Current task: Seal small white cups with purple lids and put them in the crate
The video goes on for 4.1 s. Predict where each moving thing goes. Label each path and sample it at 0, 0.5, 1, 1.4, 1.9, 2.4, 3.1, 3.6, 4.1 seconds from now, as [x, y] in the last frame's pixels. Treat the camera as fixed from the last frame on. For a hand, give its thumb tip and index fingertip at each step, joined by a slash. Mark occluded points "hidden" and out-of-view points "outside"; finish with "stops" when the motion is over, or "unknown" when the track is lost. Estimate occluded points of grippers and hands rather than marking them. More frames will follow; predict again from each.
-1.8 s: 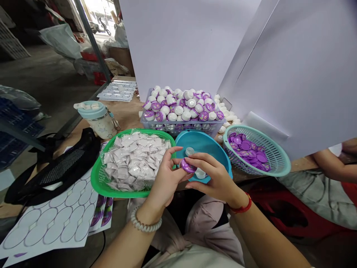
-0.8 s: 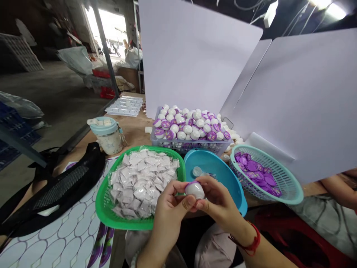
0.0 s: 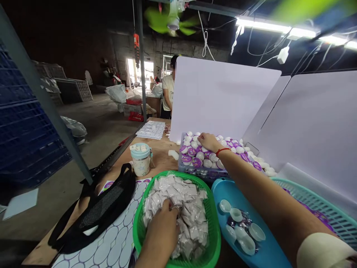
small white cup: hidden hidden [242, 216] [253, 233] [259, 252] [266, 266] [258, 266] outside outside
white sachet: hidden hidden hidden [193, 208] [258, 241] [266, 260] [257, 264] outside outside
left hand: [172, 228]/[178, 218] [172, 229]/[181, 217] [171, 212]/[175, 210] [197, 206]/[188, 208] [249, 236]/[241, 249] outside outside/[256, 264] [236, 263]/[233, 257] outside/[231, 262]
right hand: [196, 138]/[199, 139] [219, 172]/[217, 171] [247, 217]/[246, 213] [245, 242]/[238, 216] [252, 264]/[253, 238] outside/[261, 252] outside/[258, 264] outside/[265, 256] [242, 214]/[236, 208]

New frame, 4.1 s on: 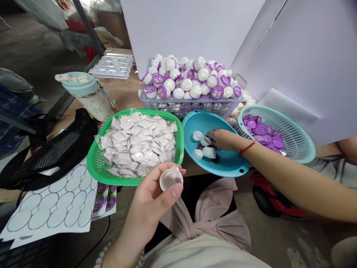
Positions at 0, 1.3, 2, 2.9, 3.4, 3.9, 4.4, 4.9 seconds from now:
small white cup: [171, 181] [185, 182] [200, 181] [211, 178] [209, 183] [193, 123] hidden hidden
purple foil sachet: hidden [185, 181] [202, 178] hidden hidden hidden hidden hidden
purple lid: hidden hidden hidden [220, 175] [208, 173] [191, 113] hidden hidden
left hand: [182, 180]/[179, 170] [188, 174]/[181, 165] [201, 172]/[203, 164] [215, 183]/[211, 159] [216, 185]/[204, 173] [165, 155]/[155, 137] [131, 153]/[140, 141] [151, 143]/[152, 138]
right hand: [211, 140]/[207, 138] [253, 128]/[245, 121] [244, 131]/[246, 132] [226, 188]/[215, 173] [216, 196]/[209, 175] [195, 133]/[194, 117] [170, 52]/[175, 51] [207, 121]/[200, 115]

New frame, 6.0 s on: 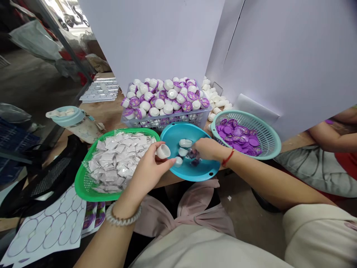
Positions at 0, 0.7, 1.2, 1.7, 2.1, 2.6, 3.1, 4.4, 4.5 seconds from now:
small white cup: [163, 152] [177, 159] [184, 158] [195, 165] [200, 172] [202, 178] [191, 179] [172, 183] [172, 181]
purple foil sachet: [194, 154] [178, 160] [186, 162] [195, 164] hidden hidden hidden [173, 185] [172, 184]
purple lid: hidden hidden [238, 120] [215, 169] [203, 170] [203, 169] [192, 169] [187, 201] [189, 201]
left hand: [175, 158]/[166, 144] [185, 157]/[184, 151] [199, 156]/[194, 151] [206, 165]/[200, 157] [216, 185]/[210, 159] [206, 183]/[202, 165] [189, 181]/[189, 165] [167, 180]/[175, 166] [166, 178]/[176, 166]
right hand: [199, 158]/[197, 157] [226, 131]/[221, 126] [237, 122]/[235, 118] [217, 168]/[217, 161] [205, 164]/[198, 163] [200, 191]/[200, 171] [188, 201]/[188, 174] [185, 205]/[173, 195] [188, 205]/[176, 197]

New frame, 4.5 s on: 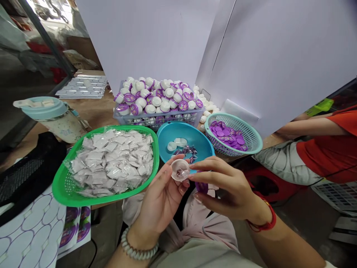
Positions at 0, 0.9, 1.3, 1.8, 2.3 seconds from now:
small white cup: [180, 170] [118, 203] [111, 200] [120, 189] [126, 191]
purple foil sachet: [181, 172] [118, 203] [112, 200] hidden hidden
purple lid: [201, 185] [154, 154] [141, 145] [137, 184] [140, 184]
white sachet: hidden hidden hidden [120, 187] [128, 191]
left hand: [176, 165]/[181, 156] [125, 195]/[127, 186] [114, 196]/[121, 181] [120, 191]/[124, 170] [128, 186]/[128, 174]
right hand: [199, 191]/[189, 182] [136, 156]/[133, 159] [141, 147]/[133, 150] [128, 179]/[117, 187] [135, 184]/[132, 177]

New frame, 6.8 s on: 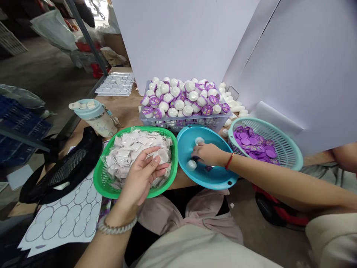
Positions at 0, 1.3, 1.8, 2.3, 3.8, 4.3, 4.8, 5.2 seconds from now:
small white cup: [161, 157] [155, 164] [177, 165] [179, 160] [182, 169] [179, 167] [177, 172] [177, 177]
white sachet: [161, 156] [155, 161] [178, 164] [180, 159] hidden hidden hidden hidden
purple lid: hidden hidden hidden hidden [181, 161] [175, 160] [170, 163] [171, 167]
left hand: [164, 154]/[160, 149] [157, 166]/[160, 155] [181, 160]/[180, 156] [184, 157]/[182, 149] [188, 180]/[177, 167] [176, 165]/[171, 166] [171, 164]/[171, 167] [170, 167]/[173, 172]

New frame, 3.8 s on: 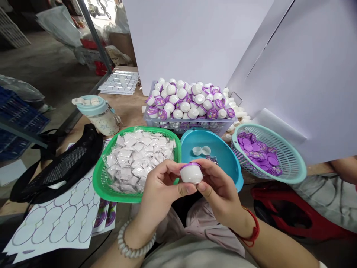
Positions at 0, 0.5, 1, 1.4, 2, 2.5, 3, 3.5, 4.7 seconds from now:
small white cup: [191, 174] [189, 172] [187, 177] [187, 183] [192, 197] [185, 212] [182, 193] [210, 105] hidden
purple lid: [190, 165] [185, 164] [179, 167] [180, 172] [182, 183] [181, 191] [181, 183] hidden hidden
left hand: [198, 186]/[186, 172] [186, 170]/[179, 170] [181, 168]/[178, 172] [180, 172]/[181, 177] [181, 190]/[183, 178] [180, 196]/[179, 198] [186, 199]/[181, 192] [144, 172]/[149, 157] [149, 168]/[143, 162]
right hand: [199, 184]/[194, 165] [194, 181]/[188, 161] [189, 183]/[179, 165] [187, 189]/[179, 174] [195, 209]/[189, 185] [186, 229]/[179, 202] [179, 202]/[182, 180] [206, 112]/[207, 98] unknown

